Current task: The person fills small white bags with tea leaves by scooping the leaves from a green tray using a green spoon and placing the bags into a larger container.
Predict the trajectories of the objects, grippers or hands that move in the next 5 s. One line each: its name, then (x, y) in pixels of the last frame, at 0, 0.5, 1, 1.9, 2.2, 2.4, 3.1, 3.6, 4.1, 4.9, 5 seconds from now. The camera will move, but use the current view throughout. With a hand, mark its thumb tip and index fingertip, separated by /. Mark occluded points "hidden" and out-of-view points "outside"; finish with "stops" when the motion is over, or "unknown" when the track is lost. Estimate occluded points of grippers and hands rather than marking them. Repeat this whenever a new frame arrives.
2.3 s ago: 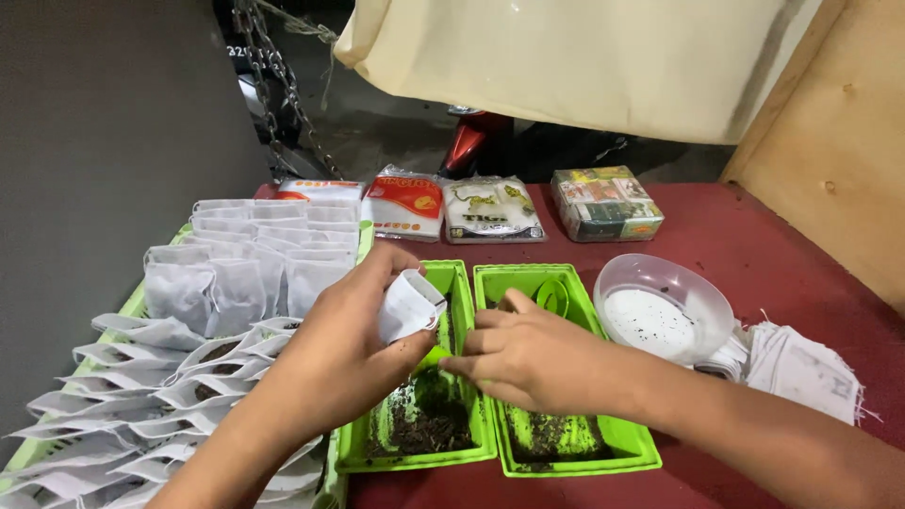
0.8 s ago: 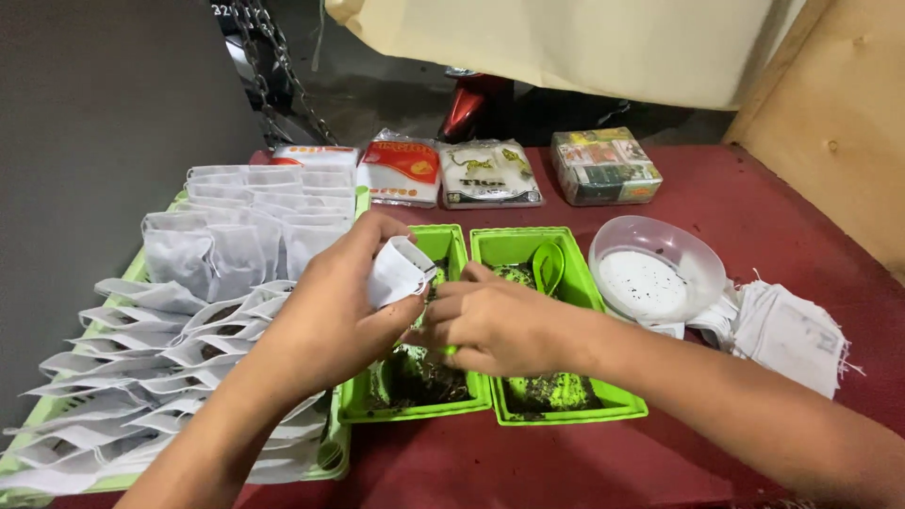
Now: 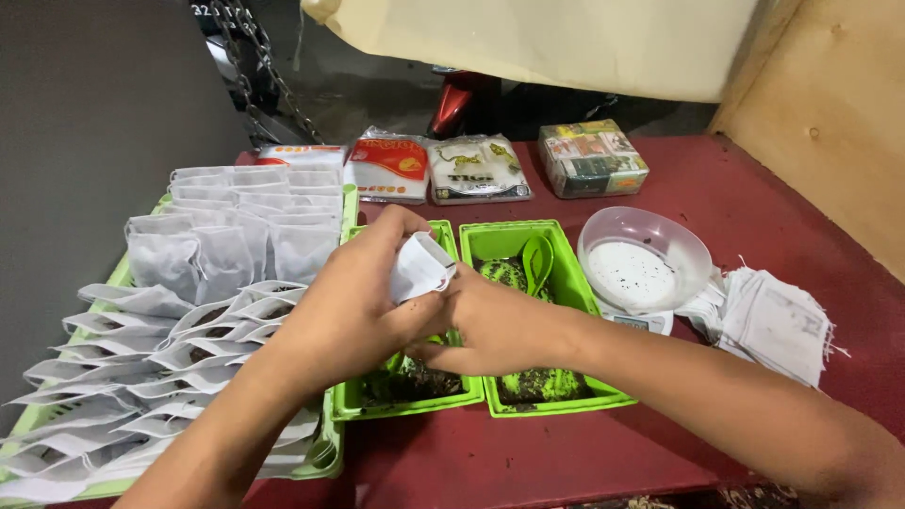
small white tea bag: (420, 269) (408, 268) (391, 258) (403, 254) (397, 258) (389, 255) (416, 288) (418, 312) (430, 315) stops
green plastic spoon: (396, 363) (418, 355) (441, 347) (431, 322) (419, 313) (412, 309) (515, 265) (555, 315) (532, 306) (517, 285) (524, 303)
left hand: (440, 298)/(431, 243) (418, 297)/(416, 243) (401, 286)/(405, 230) (414, 282)/(415, 232) (415, 288)/(409, 238) (402, 281)/(403, 234) (420, 319)/(432, 255) (419, 346)/(430, 283) (424, 347)/(443, 288) (432, 347)/(448, 288) (431, 344)/(450, 285)
right hand: (414, 354)/(397, 347) (449, 285)/(458, 289) (465, 365)/(451, 356) (438, 342)/(449, 339) (434, 308)/(438, 308) (440, 352)/(417, 332) (549, 284)/(536, 267) (579, 339)/(564, 321) (557, 319)/(536, 308) (552, 311)/(518, 279) (566, 327)/(527, 294)

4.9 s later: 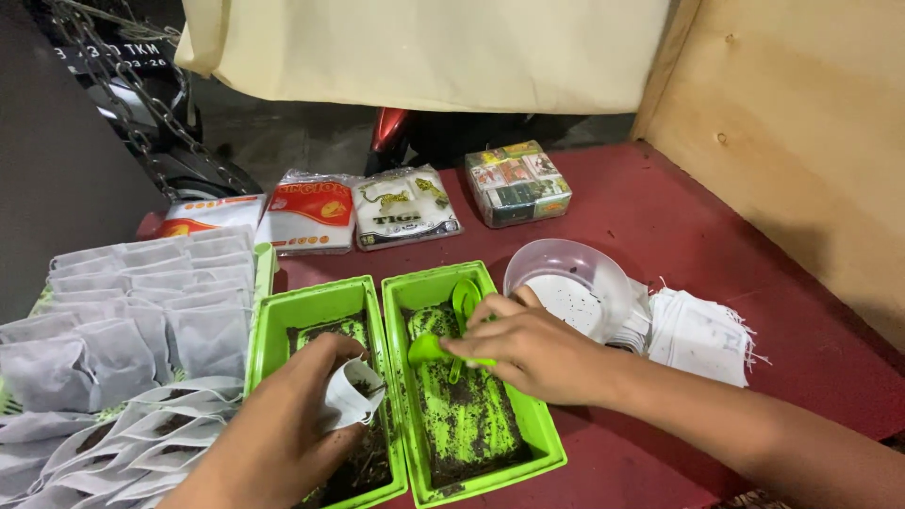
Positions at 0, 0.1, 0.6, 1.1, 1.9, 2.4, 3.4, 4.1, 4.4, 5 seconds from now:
small white tea bag: (351, 394) (351, 393) (340, 396) (339, 395) (332, 393) (331, 394) (340, 409) (284, 368) (271, 369) (245, 353)
green plastic spoon: (438, 351) (445, 374) (468, 388) (487, 394) (447, 427) (445, 437) (437, 365) (295, 352) (303, 320) (336, 386)
left hand: (352, 435)/(364, 366) (350, 432)/(366, 363) (335, 429)/(355, 366) (338, 432)/(357, 365) (343, 426)/(352, 358) (335, 426)/(348, 364) (340, 449)/(362, 373) (323, 376)/(294, 330) (318, 368)/(301, 339) (287, 358)/(269, 327)
right hand: (478, 373)/(438, 346) (491, 392)/(445, 365) (506, 395)/(477, 379) (515, 423)/(522, 417) (451, 436)/(473, 425) (407, 392)/(435, 395) (433, 316)/(431, 328) (315, 351)/(298, 335) (365, 286)/(336, 287) (355, 362)/(340, 359)

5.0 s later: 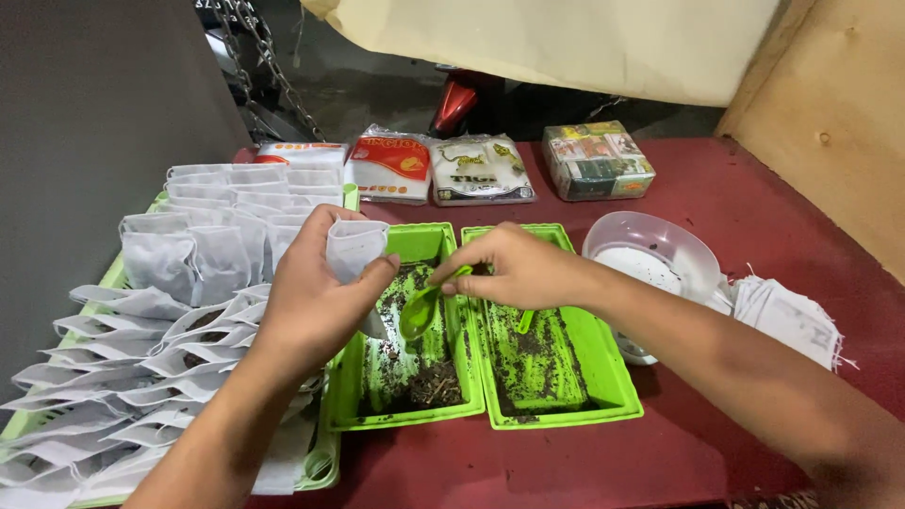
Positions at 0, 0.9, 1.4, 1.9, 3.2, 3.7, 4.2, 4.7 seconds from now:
small white tea bag: (356, 252) (357, 252) (370, 262) (405, 301) (412, 323) stops
green plastic spoon: (427, 301) (437, 349) (434, 314) (483, 260) (470, 280) (467, 277) stops
left hand: (394, 262)/(377, 235) (402, 262)/(383, 234) (413, 282)/(396, 244) (420, 335)/(419, 266) (426, 361)/(430, 296) (431, 348)/(427, 288) (431, 343)/(428, 281) (426, 345)/(425, 279)
right hand: (448, 281)/(432, 278) (451, 318)/(442, 326) (458, 271)/(445, 274) (509, 224)/(514, 231) (500, 242)/(492, 245) (501, 242)/(489, 242) (497, 246)/(484, 243) (497, 244)/(484, 237)

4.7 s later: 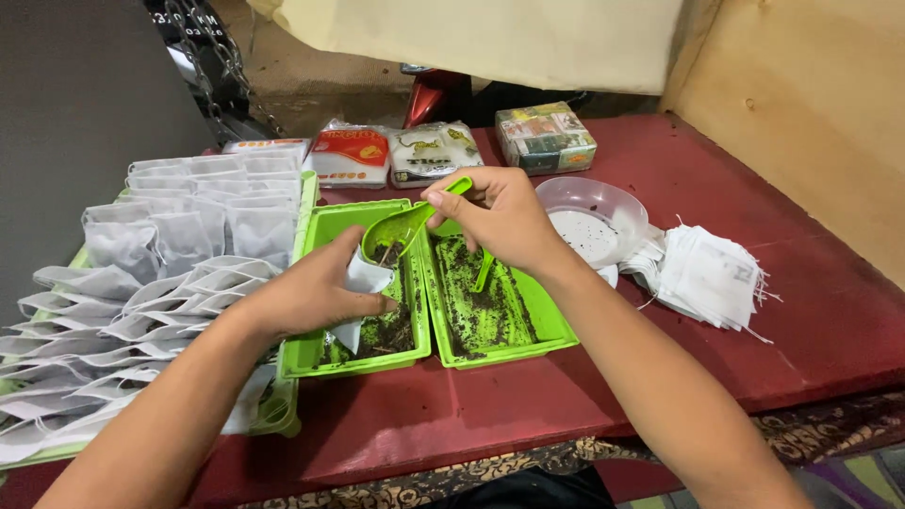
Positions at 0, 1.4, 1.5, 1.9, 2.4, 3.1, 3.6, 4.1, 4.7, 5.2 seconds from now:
green plastic spoon: (406, 226) (433, 223) (434, 222) (424, 225) (430, 222) (426, 228) (463, 217) (458, 224) (469, 230) (473, 243)
left hand: (379, 302)/(378, 246) (394, 298)/(400, 236) (391, 301)/(396, 234) (393, 298)/(395, 224) (389, 298)/(399, 223) (396, 307)/(398, 231) (389, 287)/(399, 188) (375, 289)/(423, 238) (391, 289)/(418, 272) (387, 290)/(408, 266)
right hand: (431, 198)/(420, 193) (429, 210)/(414, 191) (429, 205)/(415, 189) (423, 213)/(410, 197) (426, 206)/(413, 188) (434, 205)/(417, 190) (470, 178)/(459, 180) (454, 185)/(445, 186) (456, 194)/(445, 199) (472, 211)/(473, 201)

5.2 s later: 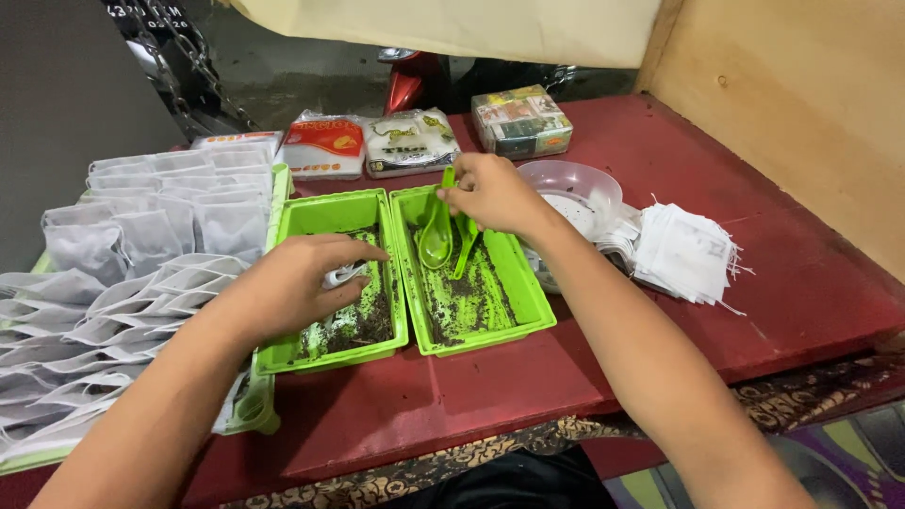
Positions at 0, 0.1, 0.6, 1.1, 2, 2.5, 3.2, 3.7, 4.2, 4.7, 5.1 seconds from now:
small white tea bag: (344, 274) (343, 273) (341, 270) (339, 271) (347, 277) (356, 285) (346, 267) (351, 267) (352, 261) (341, 240) (346, 226)
green plastic spoon: (438, 230) (430, 252) stops
green plastic spoon: (467, 243) (467, 243) (463, 263) (450, 247) (415, 220) (414, 212) (429, 230) hidden hidden hidden (429, 234)
left hand: (362, 284)/(383, 258) (362, 284)/(381, 255) (362, 286)/(385, 244) (361, 291)/(382, 245) (364, 291)/(400, 236) (359, 289)/(403, 242) (365, 279)/(398, 208) (371, 298)/(378, 189) (352, 262)/(355, 209) (320, 232)/(315, 225) (390, 274)/(401, 229)
right hand: (447, 199)/(448, 189) (448, 187)/(449, 169) (471, 268)/(463, 268) (441, 230)/(439, 225) (441, 178)/(430, 150) (446, 167)/(442, 152) (443, 179)/(429, 180) (383, 269)/(352, 258) (387, 232)/(366, 223) (376, 210)/(370, 211) (373, 182)/(366, 189)

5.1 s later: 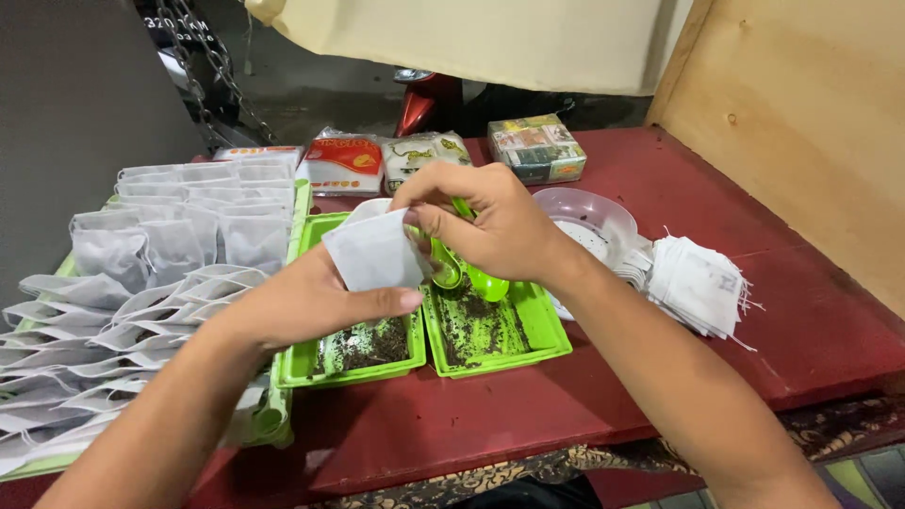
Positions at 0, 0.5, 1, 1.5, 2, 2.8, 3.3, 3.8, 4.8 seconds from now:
small white tea bag: (376, 250) (433, 214) (428, 220) (434, 230) (438, 229) (438, 230) (461, 250) (457, 252) (450, 251)
green plastic spoon: (484, 274) (482, 236) (462, 248) (469, 224) (469, 224) (495, 266) (490, 261) (490, 276) (507, 326)
left hand: (415, 299)/(425, 253) (458, 248)/(452, 216) (438, 245)/(408, 228) (444, 255)/(414, 241) (447, 253)/(422, 242) (447, 255)/(426, 242) (462, 272)/(457, 257) (460, 276)/(448, 262) (458, 272)/(446, 259)
right hand: (408, 211)/(401, 216) (472, 202)/(452, 190) (474, 230)/(476, 234) (486, 219)/(477, 209) (493, 231)/(487, 233) (502, 271)/(511, 275) (513, 268)/(520, 268) (504, 278)/(490, 269) (505, 317)/(492, 311)

